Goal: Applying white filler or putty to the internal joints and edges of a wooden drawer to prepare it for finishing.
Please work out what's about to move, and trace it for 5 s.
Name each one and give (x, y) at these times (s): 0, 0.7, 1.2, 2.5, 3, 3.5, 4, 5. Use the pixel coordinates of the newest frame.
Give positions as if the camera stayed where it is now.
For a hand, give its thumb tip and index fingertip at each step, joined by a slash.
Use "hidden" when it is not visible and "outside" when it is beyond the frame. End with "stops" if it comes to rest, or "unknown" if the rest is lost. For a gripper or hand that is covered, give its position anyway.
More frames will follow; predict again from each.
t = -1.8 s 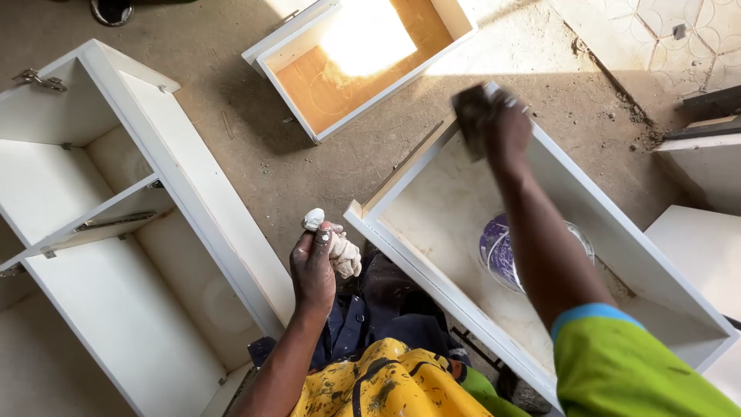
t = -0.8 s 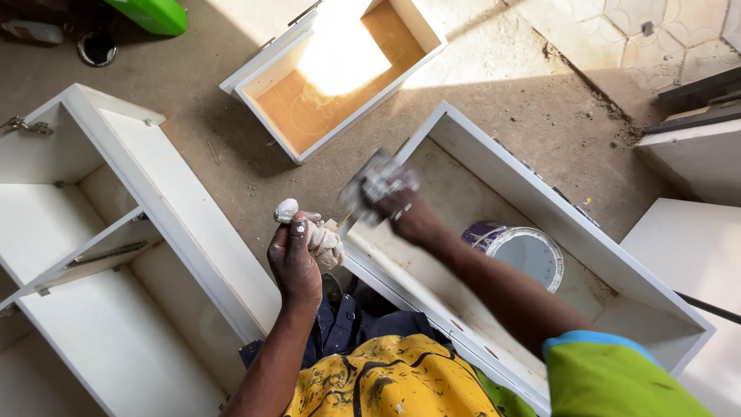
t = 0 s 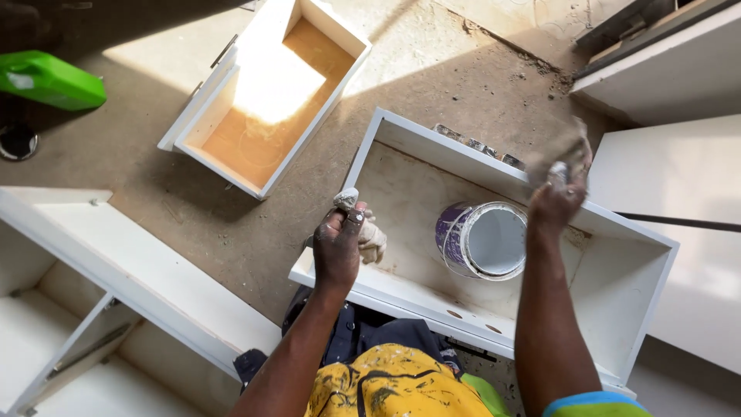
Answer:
dark worn sandpaper sheet: (558, 156) (536, 179) (519, 182) (377, 200) (314, 207) (275, 216) (317, 224) (314, 233)
balled white cloth rag: (364, 229) (371, 225) (387, 217) (328, 246) (334, 251) (329, 246) (321, 251) (324, 254)
left hand: (360, 208)/(368, 220) (370, 204)/(381, 216) (390, 197)/(396, 205) (314, 230)/(323, 225) (345, 256)/(330, 246) (269, 262)/(218, 244) (296, 257)/(300, 234) (291, 256)/(293, 254)
right hand: (555, 158)/(562, 163) (520, 205)/(521, 191) (504, 211)/(505, 201) (383, 197)/(388, 183) (328, 264)/(335, 245) (329, 231)/(322, 237) (301, 250)/(316, 249) (310, 256)/(319, 249)

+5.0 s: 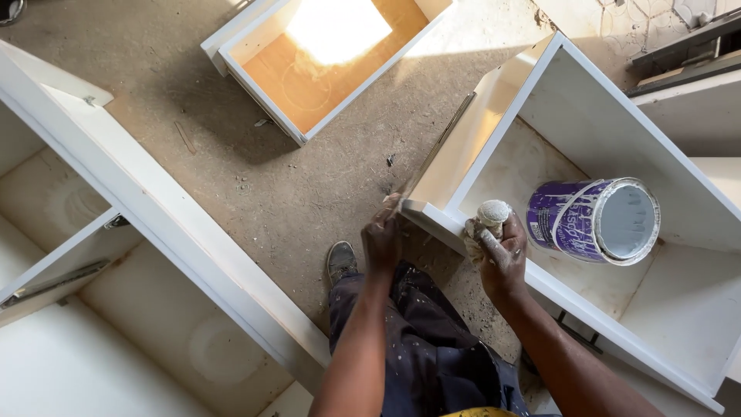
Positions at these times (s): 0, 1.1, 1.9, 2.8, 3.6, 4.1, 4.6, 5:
dark worn sandpaper sheet: (401, 199) (381, 159) (517, 180) (538, 177) stops
balled white cloth rag: (486, 225) (525, 255) (621, 226) hidden (616, 224) (605, 217) (618, 229) (620, 231)
left hand: (393, 219)/(396, 217) (398, 200)/(385, 180) (581, 204)/(548, 178) (636, 232)/(611, 216) (638, 253)/(613, 239) (635, 260)/(611, 245) (634, 262)/(613, 247) (640, 263)/(618, 250)
right hand: (468, 223)/(476, 217) (521, 254)/(517, 238) (615, 227)/(620, 219) (563, 199)/(568, 194) (617, 220)/(615, 216) (605, 221)/(595, 220) (624, 225)/(622, 223) (624, 232)/(618, 227)

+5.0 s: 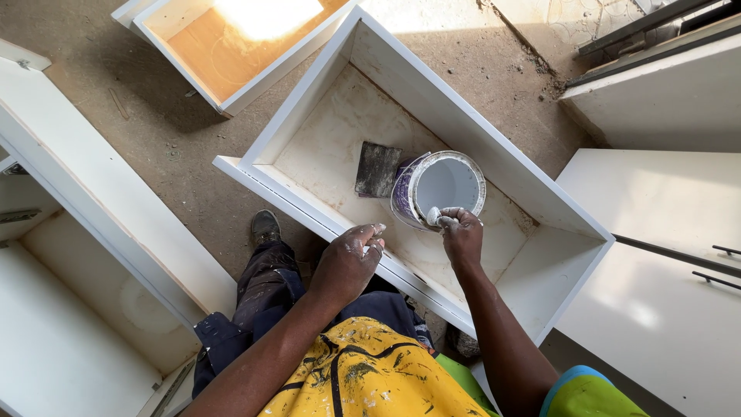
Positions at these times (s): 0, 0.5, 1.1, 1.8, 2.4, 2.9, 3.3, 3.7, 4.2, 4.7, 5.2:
balled white cloth rag: (441, 219) (450, 232) (447, 176) (439, 189) (443, 213) (452, 215) (438, 204) (447, 207) (453, 208) (407, 217) (416, 231)
left hand: (378, 244)/(380, 233) (386, 237)/(389, 229) (395, 229)/(396, 222) (384, 230)/(383, 222) (380, 235)/(382, 228) (375, 241)/(378, 232) (376, 242)/(380, 232) (372, 243)/(379, 231) (344, 254)/(349, 236) (273, 285)/(288, 257) (298, 281)/(309, 263)
right hand: (444, 220)/(441, 215) (458, 220)/(455, 224) (444, 185)/(442, 184) (445, 184)/(445, 187) (447, 208)/(443, 209) (456, 203)/(454, 211) (435, 204)/(434, 209) (444, 194)/(441, 202) (456, 189)/(449, 197) (416, 189)/(401, 203) (422, 214)/(417, 220)

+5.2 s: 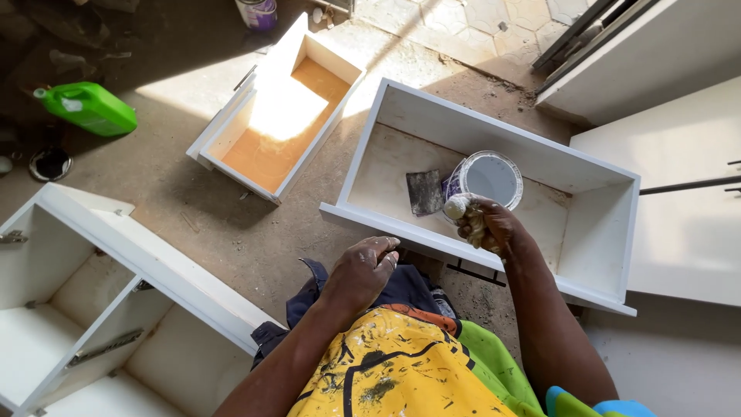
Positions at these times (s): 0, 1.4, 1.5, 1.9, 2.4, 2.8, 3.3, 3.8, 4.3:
balled white cloth rag: (467, 215) (469, 193) (460, 191) (401, 198) (356, 215) (343, 227) (347, 210) (346, 227) (375, 131)
left hand: (394, 254)/(396, 246) (383, 223)/(381, 219) (376, 220)/(376, 215) (331, 225)/(334, 220) (317, 239)/(310, 231) (317, 241)/(319, 230) (317, 241)/(323, 232) (314, 232)/(313, 223) (317, 232)/(315, 227)
right hand: (467, 200)/(465, 206) (474, 185)/(465, 182) (461, 181)/(453, 175) (395, 201)/(391, 189) (356, 225)/(349, 214) (347, 231)/(342, 229) (347, 212)/(345, 213) (350, 233)/(349, 228) (373, 128)/(376, 130)

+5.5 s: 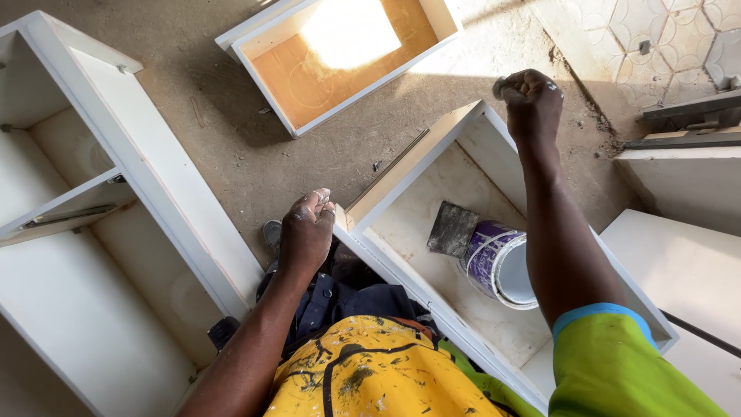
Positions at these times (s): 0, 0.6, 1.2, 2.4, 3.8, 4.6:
balled white cloth rag: (506, 89) (395, 258) (513, 319) (515, 278) (510, 282) (512, 284)
left hand: (327, 208)/(324, 194) (336, 251)/(339, 234) (427, 309)/(432, 296) (456, 300)/(454, 275) (458, 304)/(458, 281) (453, 278)/(453, 262)
right hand: (507, 91)/(500, 88) (385, 261)/(386, 251) (515, 315)/(517, 309) (526, 275)/(515, 275) (519, 280)/(519, 283) (521, 276)/(515, 274)

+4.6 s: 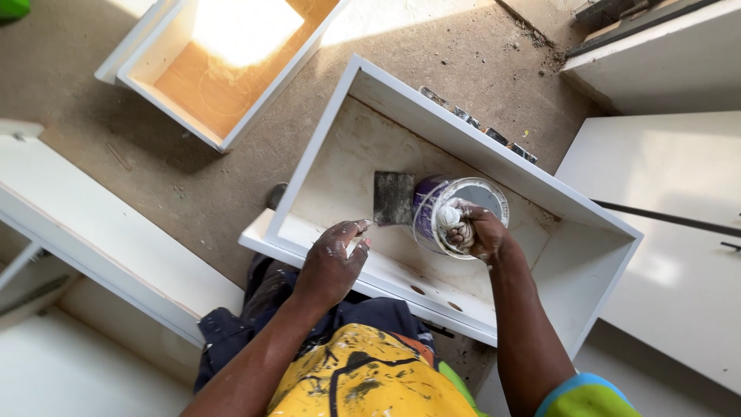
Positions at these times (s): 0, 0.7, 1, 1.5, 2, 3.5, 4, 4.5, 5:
balled white cloth rag: (454, 225) (368, 121) (368, 89) (415, 106) (449, 134) (440, 122) (366, 90) (512, 174) (434, 211)
left hand: (366, 242)/(366, 227) (281, 138)/(291, 131) (273, 137)/(285, 132) (265, 121)/(279, 121) (271, 112)/(282, 109) (294, 131)/(303, 122) (284, 116)/(296, 114) (370, 177)/(384, 171) (414, 235)/(417, 231)
right hand: (460, 214)/(454, 213) (374, 110)/(375, 102) (359, 86)/(366, 80) (408, 98)/(413, 101) (447, 132)/(448, 130) (438, 116)/(435, 115) (367, 82)/(363, 86) (515, 179)/(507, 176) (431, 215)/(432, 209)

